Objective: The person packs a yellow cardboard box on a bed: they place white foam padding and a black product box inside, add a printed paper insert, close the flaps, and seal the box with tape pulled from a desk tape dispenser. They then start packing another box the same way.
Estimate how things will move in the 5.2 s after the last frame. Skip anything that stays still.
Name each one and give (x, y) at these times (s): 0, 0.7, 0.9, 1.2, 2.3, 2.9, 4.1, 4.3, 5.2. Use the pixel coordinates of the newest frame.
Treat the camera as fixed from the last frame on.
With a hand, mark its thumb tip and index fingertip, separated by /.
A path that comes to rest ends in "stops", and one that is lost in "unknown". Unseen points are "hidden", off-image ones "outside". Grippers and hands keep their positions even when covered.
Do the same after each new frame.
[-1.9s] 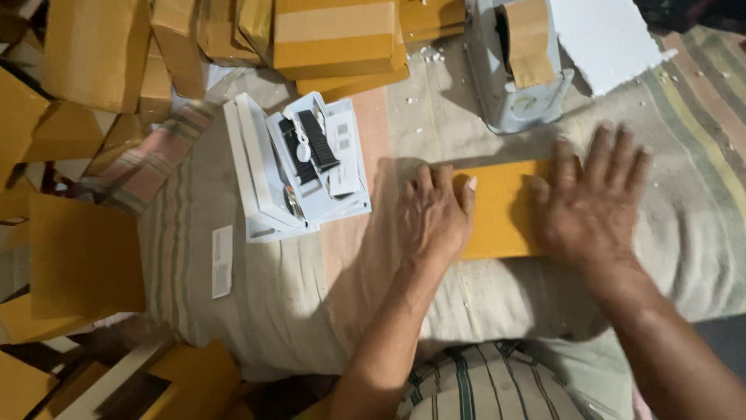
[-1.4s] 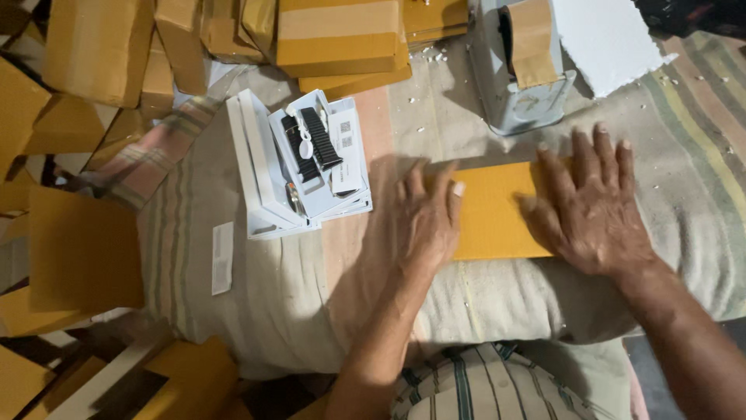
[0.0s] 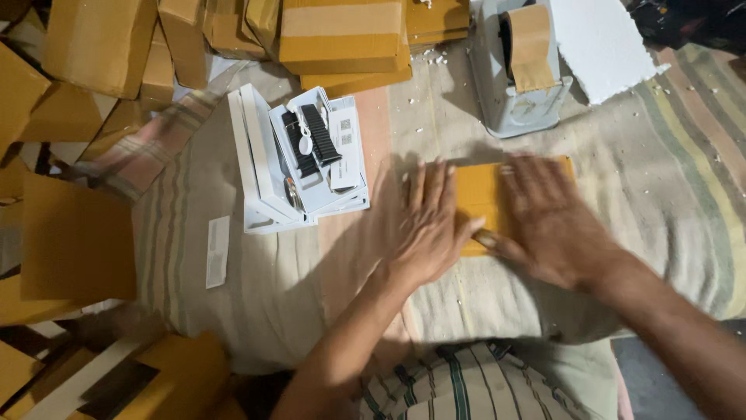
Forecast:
yellow cardboard box: (499, 208) (505, 225) (508, 230) (500, 192) (505, 205) (533, 207) (555, 188) (553, 186) (561, 184)
left hand: (473, 221)/(447, 168) (460, 215)/(420, 183) (459, 224)/(424, 184) (448, 218)/(418, 160) (439, 218)/(421, 176) (486, 194)/(459, 147) (538, 137)/(532, 137) (538, 137)/(531, 136) (543, 129)/(524, 139)
right hand: (490, 240)/(513, 166) (521, 221)/(596, 170) (519, 236)/(592, 178) (544, 226)/(588, 147) (515, 180)/(527, 153) (546, 204)/(588, 157) (563, 192)/(588, 232) (595, 166)/(619, 189) (543, 72)/(558, 75)

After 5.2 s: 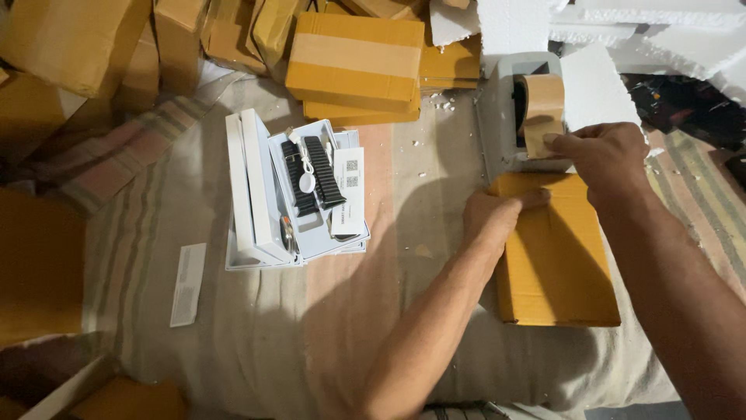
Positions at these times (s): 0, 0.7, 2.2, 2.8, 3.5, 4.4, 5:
yellow cardboard box: (556, 250) (569, 286) (574, 275) (573, 270) (607, 236) (605, 246) (601, 246)
brown packing tape strip: (543, 138) (560, 166) (556, 175) (557, 169) (615, 172) (637, 193) (625, 195)
left hand: (545, 195)/(523, 198) (544, 226)/(535, 218) (556, 229)/(548, 217) (558, 221)/(536, 202) (604, 259)/(561, 193) (619, 249)/(556, 218) (610, 271)/(535, 206)
right hand: (548, 139)/(560, 142) (583, 190)/(601, 181) (574, 200)/(602, 196) (564, 204)/(572, 213) (599, 246)/(635, 206) (643, 248)/(639, 206) (666, 254)/(649, 209)

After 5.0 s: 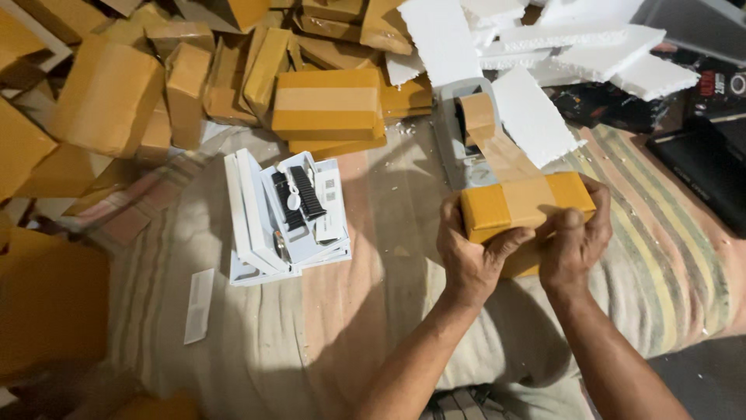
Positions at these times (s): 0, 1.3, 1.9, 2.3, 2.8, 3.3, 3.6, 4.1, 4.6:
yellow cardboard box: (527, 217) (539, 310) (542, 292) (537, 291) (533, 291) (533, 291) (532, 288) (523, 273) (521, 274)
brown packing tape strip: (513, 167) (525, 246) (526, 246) (524, 247) (523, 249) (522, 249) (522, 248) (513, 221) (496, 176)
left hand: (530, 232)/(473, 194) (483, 253)/(467, 248) (476, 231)/(469, 227) (474, 233)/(467, 224) (474, 235)/(466, 225) (473, 237)/(468, 224) (474, 235)/(471, 223) (480, 236)/(468, 211) (484, 240)/(470, 211)
right hand: (569, 212)/(566, 186) (571, 284)/(566, 273) (576, 263)/(568, 256) (573, 267)/(564, 256) (574, 266)/(566, 258) (574, 266)/(567, 256) (577, 266)/(572, 253) (515, 317)/(543, 256) (468, 271)/(499, 203)

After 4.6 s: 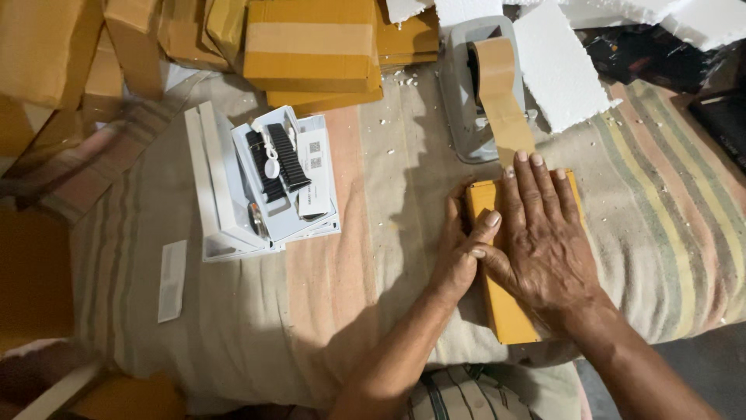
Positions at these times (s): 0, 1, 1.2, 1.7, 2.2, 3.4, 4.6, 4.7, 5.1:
yellow cardboard box: (533, 257) (532, 260) (534, 263) (536, 261) (534, 263) (559, 209) (543, 293) (544, 294) (556, 273)
brown packing tape strip: (513, 140) (513, 147) (527, 205) (530, 212) (529, 213) (542, 144) (531, 224) (531, 224) (541, 216)
left hand: (493, 216)/(477, 179) (493, 218)/(479, 187) (492, 217)/(479, 192) (492, 216)/(480, 187) (493, 218)/(480, 190) (533, 258)/(503, 177) (492, 296)/(474, 258) (494, 285)/(480, 247) (517, 275)/(487, 225)
right hand: (473, 253)/(514, 174) (472, 270)/(512, 186) (488, 354)/(528, 262) (542, 363)/(601, 300) (543, 336)/(596, 294) (562, 235)/(606, 181) (615, 296)/(590, 269) (609, 293)/(581, 256) (618, 287)/(596, 250)

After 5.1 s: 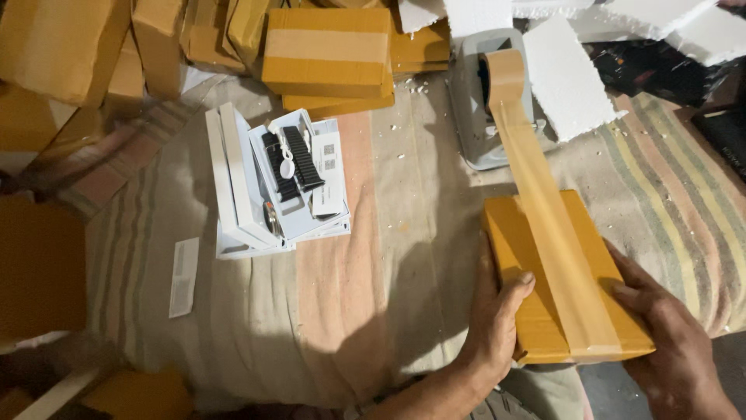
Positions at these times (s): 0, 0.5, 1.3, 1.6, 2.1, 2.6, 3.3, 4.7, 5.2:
yellow cardboard box: (564, 278) (557, 270) (553, 267) (551, 266) (552, 265) (542, 264) (555, 266) (555, 268) (545, 270)
brown packing tape strip: (550, 222) (545, 225) (543, 226) (541, 224) (542, 218) (526, 157) (546, 225) (537, 216) (524, 191)
left hand: (527, 277)/(497, 229) (518, 271)/(484, 232) (521, 275)/(486, 229) (521, 275)/(486, 228) (521, 279)/(486, 229) (515, 282)/(486, 234) (518, 281)/(485, 232) (510, 256)/(478, 212) (528, 135)/(521, 149)
right hand: (626, 293)/(603, 256) (615, 294)/(591, 252) (618, 298)/(600, 267) (616, 298)/(598, 265) (536, 375)/(573, 295) (494, 271)/(523, 188) outside/(610, 388) (538, 211)/(537, 198) (526, 215)/(543, 202)

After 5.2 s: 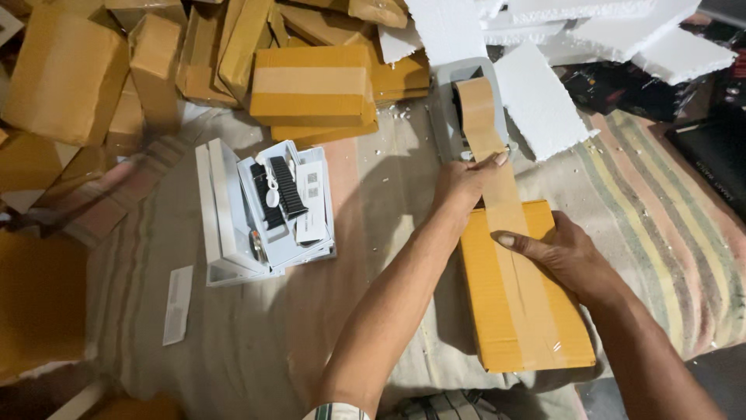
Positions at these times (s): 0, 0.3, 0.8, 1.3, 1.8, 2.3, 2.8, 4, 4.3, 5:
yellow cardboard box: (527, 288) (523, 288) (513, 298) (500, 282) (515, 347) (488, 355) (471, 371) (469, 280) (477, 274) (480, 273)
brown packing tape strip: (506, 210) (499, 217) (506, 221) (480, 284) (498, 334) (488, 374) (468, 347) (455, 282) (460, 271) (466, 276)
left hand: (506, 157)/(501, 170) (494, 177)/(487, 184) (506, 192)/(499, 206) (492, 258)/(486, 246) (514, 319)/(504, 310) outside/(464, 370) (468, 410)/(468, 374) (403, 254)/(396, 223) (423, 283)/(400, 235) (479, 359)/(415, 263)
right hand: (503, 236)/(523, 220) (495, 238)/(522, 229) (505, 297)/(540, 230) (479, 330)/(528, 250) (523, 349)/(541, 314) outside/(544, 343) (511, 416)/(519, 370) (501, 311)/(520, 263) (489, 283)/(517, 231) (492, 295)/(510, 247)

